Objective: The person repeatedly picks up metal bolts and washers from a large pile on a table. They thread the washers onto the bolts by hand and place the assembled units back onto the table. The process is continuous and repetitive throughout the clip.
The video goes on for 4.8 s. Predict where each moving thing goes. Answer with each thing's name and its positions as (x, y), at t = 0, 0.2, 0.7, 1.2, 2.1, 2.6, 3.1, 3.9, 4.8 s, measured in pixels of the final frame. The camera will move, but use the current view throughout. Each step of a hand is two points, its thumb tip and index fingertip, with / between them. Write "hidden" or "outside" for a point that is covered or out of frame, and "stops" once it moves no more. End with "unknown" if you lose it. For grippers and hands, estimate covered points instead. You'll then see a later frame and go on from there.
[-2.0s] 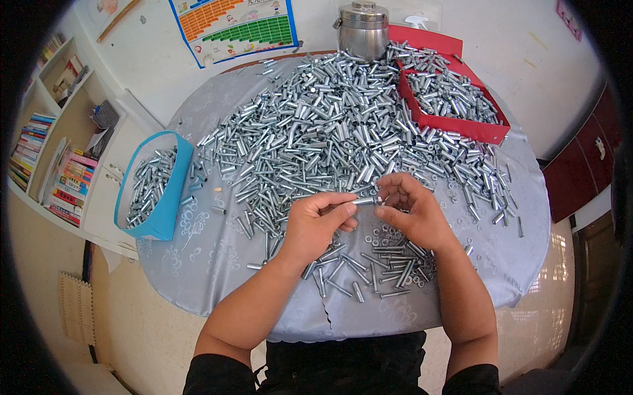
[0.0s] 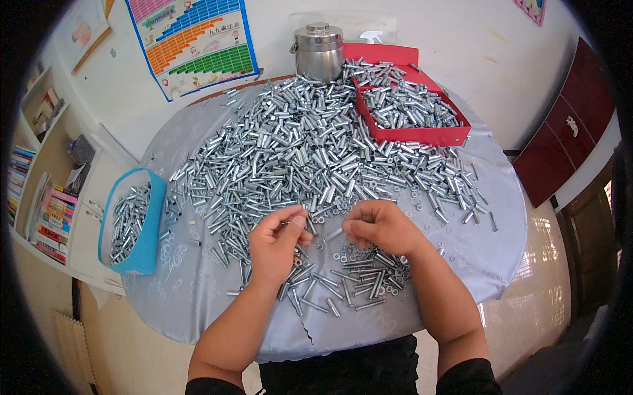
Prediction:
silver bolt: hidden hidden hidden hidden hidden (319, 215) (324, 217) (328, 226) (320, 219)
silver metal sleeve: hidden hidden hidden hidden hidden (366, 194) (348, 204) (331, 225) (322, 219)
left hand: (300, 220)/(301, 209) (298, 217)/(299, 207) (292, 216)/(295, 206) (298, 226)/(294, 219) (300, 229)/(293, 226) (306, 225)/(310, 217) (309, 227)/(314, 218) (319, 232)/(323, 217) (310, 225)/(313, 214)
right hand: (346, 227)/(344, 229) (383, 178)/(371, 176) (386, 177)/(377, 181) (378, 181)/(373, 185) (371, 200)/(372, 194) (370, 193)/(364, 185) (361, 201)/(357, 196) (347, 226)/(344, 217) (359, 228)/(354, 222)

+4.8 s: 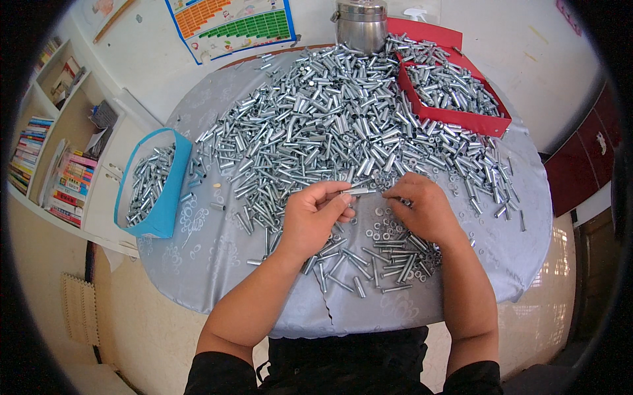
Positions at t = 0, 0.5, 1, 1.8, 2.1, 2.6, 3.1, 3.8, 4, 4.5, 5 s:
silver bolt: (356, 192) (358, 193) (361, 194) (361, 194) (361, 193) (364, 194) (364, 196) (340, 175) (346, 180) (359, 190) (361, 192)
silver metal sleeve: (358, 192) (359, 193) (363, 194) (363, 194) (362, 193) (364, 194) (366, 196) (341, 175) (347, 180) (360, 190) (362, 192)
left hand: (346, 196)/(350, 186) (348, 198)/(352, 187) (349, 200)/(354, 191) (349, 199)/(354, 190) (349, 199)/(353, 189) (349, 200)/(353, 190) (350, 201)/(354, 191) (329, 183)/(332, 174) (334, 188)/(337, 178) (346, 197)/(350, 186) (348, 198)/(352, 188)
right hand: (394, 206)/(390, 199) (388, 201)/(388, 196) (381, 198)/(380, 190) (393, 215)/(393, 209) (394, 214)/(396, 209) (386, 190)/(388, 191) (381, 201)/(383, 193) (361, 226)/(359, 216) (361, 224)/(360, 212) (381, 194)/(377, 183) (380, 197)/(378, 189)

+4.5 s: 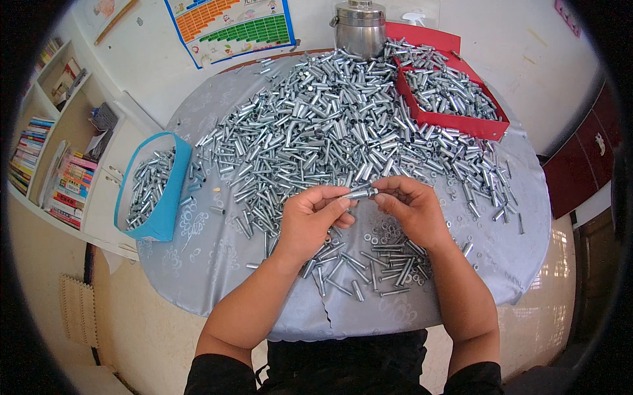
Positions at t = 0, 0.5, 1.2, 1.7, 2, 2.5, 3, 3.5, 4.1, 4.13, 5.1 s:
silver bolt: (357, 195) (359, 197) (361, 198) (364, 200) (363, 201) (363, 201) (363, 203) (362, 203) (363, 204) (366, 205) hidden
silver metal sleeve: (358, 195) (360, 197) (361, 198) (364, 200) (363, 201) (363, 201) (363, 203) (362, 203) (363, 204) (366, 205) hidden
left hand: (344, 202)/(349, 191) (346, 203)/(351, 193) (347, 203)/(351, 193) (348, 204)/(353, 196) (348, 205)/(353, 196) (348, 204)/(353, 196) (349, 207)/(354, 198) (351, 211)/(354, 198) (349, 213)/(352, 197) (346, 210)/(348, 192) (306, 178)/(310, 172)
right hand: (379, 199)/(375, 188) (378, 202)/(376, 194) (382, 191)/(379, 198) (380, 202)/(381, 207) (381, 199)/(380, 205) (379, 209)/(381, 207) (379, 207)/(379, 205) (378, 201)/(377, 202) (379, 197)/(377, 204) (379, 199)/(377, 205) (414, 170)/(406, 174)

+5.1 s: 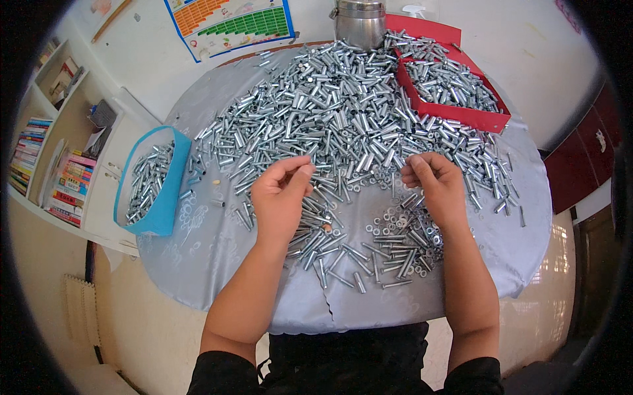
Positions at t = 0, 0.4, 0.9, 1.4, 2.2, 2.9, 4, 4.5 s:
silver metal sleeve: hidden hidden hidden hidden hidden (373, 179) (359, 189) (359, 189)
left hand: (307, 169)/(310, 162) (315, 196)/(320, 191) (316, 199)/(313, 195) (314, 208)/(310, 205) (342, 191)/(342, 186) (348, 195)/(348, 190) (349, 195)/(353, 186) (346, 194)/(351, 185)
right hand: (415, 160)/(407, 165) (420, 156)/(412, 161) (413, 166)/(412, 161) (407, 179)/(405, 171) (399, 176)/(402, 161) (385, 182)/(387, 177) (399, 209)/(395, 202) (399, 211)/(396, 205)

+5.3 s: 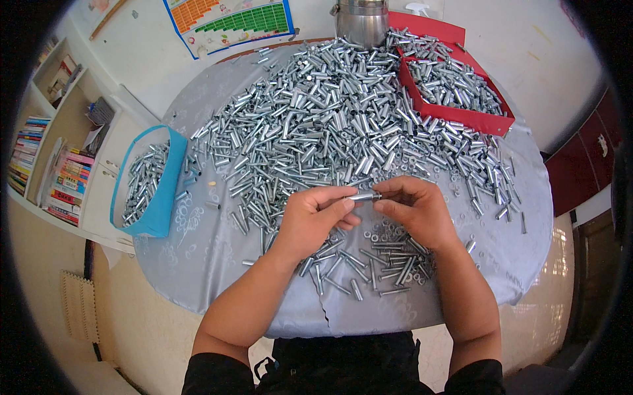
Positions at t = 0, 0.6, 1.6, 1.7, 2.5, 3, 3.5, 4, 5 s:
silver bolt: (362, 197) (346, 183) (351, 184) (352, 185) (356, 187) (359, 194) (352, 186) (355, 186) (362, 195)
silver metal sleeve: (363, 197) (347, 183) (352, 184) (353, 184) (356, 187) (360, 194) (353, 186) (355, 186) (362, 195)
left hand: (348, 202)/(354, 191) (333, 188)/(338, 177) (337, 191)/(343, 180) (338, 192)/(343, 181) (341, 195)/(346, 184) (346, 200)/(353, 188) (339, 192)/(346, 181) (340, 194)/(345, 183) (347, 201)/(354, 190)
right hand: (378, 206)/(377, 191) (390, 233)/(387, 225) (387, 232)/(389, 226) (387, 233)/(389, 227) (388, 201)/(389, 196) (381, 201)/(383, 196) (380, 210)/(377, 200) (377, 224)/(374, 212) (382, 188)/(380, 193)

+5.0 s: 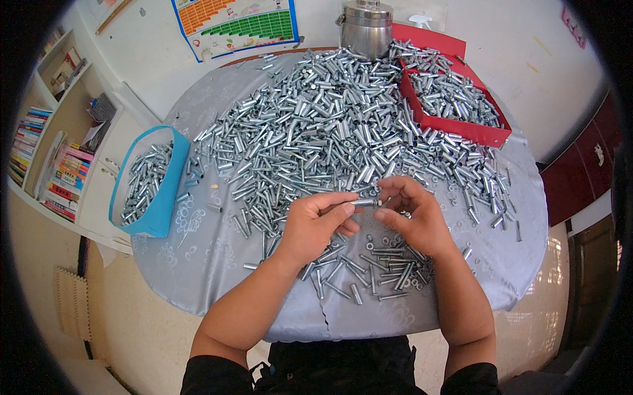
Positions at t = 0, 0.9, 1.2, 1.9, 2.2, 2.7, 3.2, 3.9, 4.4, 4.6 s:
left hand: (349, 208)/(356, 197) (352, 208)/(359, 199) (353, 208)/(360, 199) (351, 208)/(358, 200) (351, 211)/(358, 201) (333, 197)/(334, 183) (327, 189)/(329, 177) (351, 223)/(353, 210) (346, 222)/(340, 217) (340, 220)/(332, 211)
right hand: (384, 196)/(382, 200) (379, 209)/(382, 205) (381, 211)/(383, 203) (380, 212)/(380, 206) (380, 212)/(378, 206) (401, 188)/(393, 185) (446, 161)/(430, 167) (437, 164)/(426, 172) (414, 195)/(419, 190) (412, 200)/(418, 195)

